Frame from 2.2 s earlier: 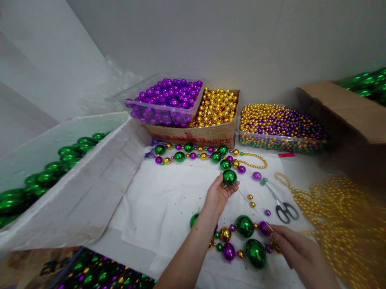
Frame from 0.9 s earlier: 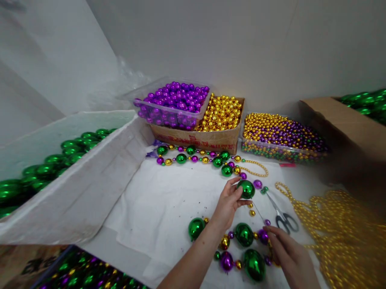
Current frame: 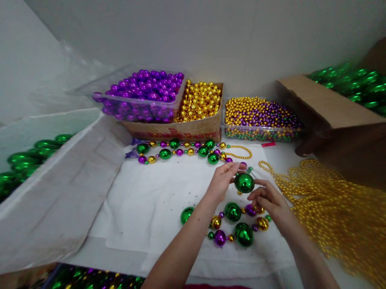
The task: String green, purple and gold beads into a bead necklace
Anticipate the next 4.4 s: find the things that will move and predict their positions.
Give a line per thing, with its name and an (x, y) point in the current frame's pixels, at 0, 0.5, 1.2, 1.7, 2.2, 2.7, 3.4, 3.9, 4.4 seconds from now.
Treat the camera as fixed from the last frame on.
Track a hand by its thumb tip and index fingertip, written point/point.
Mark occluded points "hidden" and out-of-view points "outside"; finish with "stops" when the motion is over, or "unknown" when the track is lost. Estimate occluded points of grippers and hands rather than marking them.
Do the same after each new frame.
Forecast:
large green bead: (244, 183) (260, 177) (254, 191) (258, 187) (250, 207) (240, 209) (236, 201) (239, 201) (239, 202)
long beading needle: (236, 170) (247, 154) (284, 149) (333, 142) hidden hidden hidden (260, 184) (261, 178)
partly strung bead necklace: (224, 224) (224, 224) (224, 224) (222, 222) (213, 224) (204, 221) (209, 212) stops
left hand: (239, 164)/(245, 167) (261, 157)/(267, 160) (253, 167)/(257, 152) (237, 220)/(234, 198) (197, 212)/(200, 196) (249, 222)/(256, 202) (242, 215)/(246, 212) (256, 206)/(256, 209) (250, 207)/(249, 203)
right hand: (256, 197)/(254, 184) (267, 192)/(264, 179) (264, 170)/(262, 171) (297, 164)/(295, 165) (275, 191)/(277, 193) (255, 201)/(251, 198) (280, 195)/(276, 195) (276, 195)/(273, 196) (263, 194)/(262, 200)

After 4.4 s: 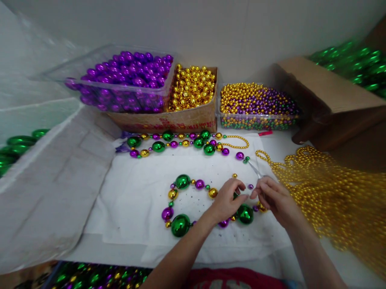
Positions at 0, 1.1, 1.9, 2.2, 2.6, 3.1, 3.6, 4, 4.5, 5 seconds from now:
large green bead: (236, 193) hidden (222, 192) stops
long beading needle: (258, 167) hidden hidden hidden (253, 180) (242, 191) (240, 191) (222, 144) (240, 175) (256, 163)
small gold bead: (236, 182) (236, 182) (236, 182) (234, 178) (231, 171) (223, 167) (222, 170) (242, 169) (249, 193) (250, 194)
left hand: (246, 196)/(246, 192) (234, 197)/(239, 197) (242, 197)/(242, 188) (237, 183)/(240, 183) (231, 172)/(234, 170) (222, 168)/(225, 165) (222, 169)/(225, 167) (240, 161)/(244, 163) (236, 165)/(240, 168) (226, 155)/(231, 153)

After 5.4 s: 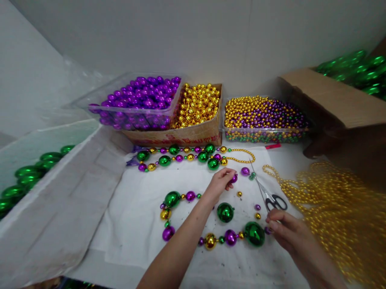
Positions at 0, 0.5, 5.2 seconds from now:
long beading needle: (259, 185) (246, 208) (258, 132)
medium purple bead: (233, 177) (221, 182) (70, 209)
left hand: (235, 174)/(237, 174) (216, 177)/(223, 176) (27, 223)/(70, 192)
right hand: (268, 221)/(270, 224) (262, 234)/(257, 227) (262, 202)/(264, 193)

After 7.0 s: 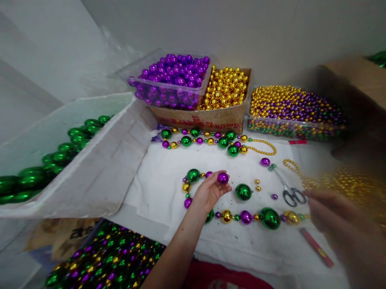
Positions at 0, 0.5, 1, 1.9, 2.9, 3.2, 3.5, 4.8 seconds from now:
long beading needle: (300, 167) (248, 207) (249, 206) (248, 204) (246, 198) (249, 199) (252, 198) (271, 137)
medium purple bead: (223, 178) (224, 174) (226, 172) (225, 171) (233, 173) (235, 174) (244, 181) (295, 193)
left hand: (219, 174)/(224, 173) (221, 170)/(222, 172) (222, 170)/(223, 169) (222, 170)/(223, 167) (232, 174)/(231, 168) (233, 173)/(233, 168) (241, 179)/(241, 173) (287, 154)/(289, 157)
right hand: (307, 202)/(304, 197) (264, 231)/(262, 232) (266, 230)/(262, 232) (266, 231)/(262, 233) (259, 221)/(257, 222) (262, 222)/(259, 222) (260, 216)/(258, 217) (289, 179)/(281, 177)

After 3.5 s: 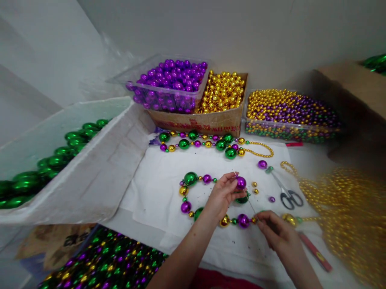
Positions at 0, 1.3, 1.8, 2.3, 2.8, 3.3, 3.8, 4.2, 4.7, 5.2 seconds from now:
large green bead: (242, 197) (242, 197) (244, 195) (227, 192) (225, 193) (226, 193) (224, 190) stops
long beading needle: (249, 201) (266, 139) (352, 100) (348, 120) (345, 136) (319, 124) (320, 127) (351, 118) outside outside
medium purple bead: (241, 184) (290, 196) (294, 192) (305, 204) (288, 215) (276, 208) (268, 209) (273, 201) (258, 203) (253, 198)
left hand: (238, 182)/(238, 175) (281, 156)/(284, 160) (256, 202)/(259, 184) (230, 199)/(235, 188) (225, 198)/(233, 185) (227, 200)/(233, 183) (271, 210)/(271, 204) (292, 214)/(288, 195) (272, 212)/(266, 206) (258, 205)/(262, 199)
right hand: (257, 220)/(255, 221) (284, 182)/(277, 179) (336, 157)/(326, 157) outside (331, 189)/(327, 186) (310, 176)/(302, 174) (308, 183)/(302, 182) (329, 174)/(320, 174) (377, 178)/(374, 176) outside

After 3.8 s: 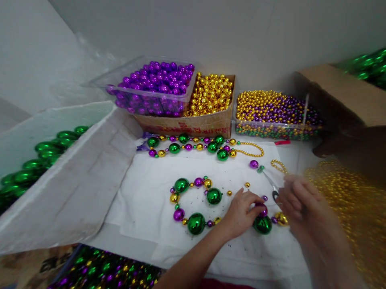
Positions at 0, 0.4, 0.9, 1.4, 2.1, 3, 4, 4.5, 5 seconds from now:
long beading needle: (303, 128) (330, 119) outside outside (329, 145) (342, 150) (347, 150) (349, 148) (339, 153)
medium purple bead: (261, 210) (265, 202) (252, 204) (247, 200) (242, 201) stops
left hand: (264, 210)/(264, 204) (284, 213)/(280, 194) (265, 213)/(259, 207) (252, 207)/(255, 200) (222, 178)/(226, 174) (234, 183)/(237, 180) (223, 205)/(227, 188) (256, 188)/(259, 184) (259, 171)/(263, 171)
right hand: (296, 183)/(291, 182) (315, 173)/(307, 173) (356, 174)/(353, 172) (383, 186)/(385, 183) (319, 189)/(317, 187) (331, 190)/(328, 188) (336, 188)/(335, 188) (335, 192)/(331, 189) (334, 194)/(325, 190)

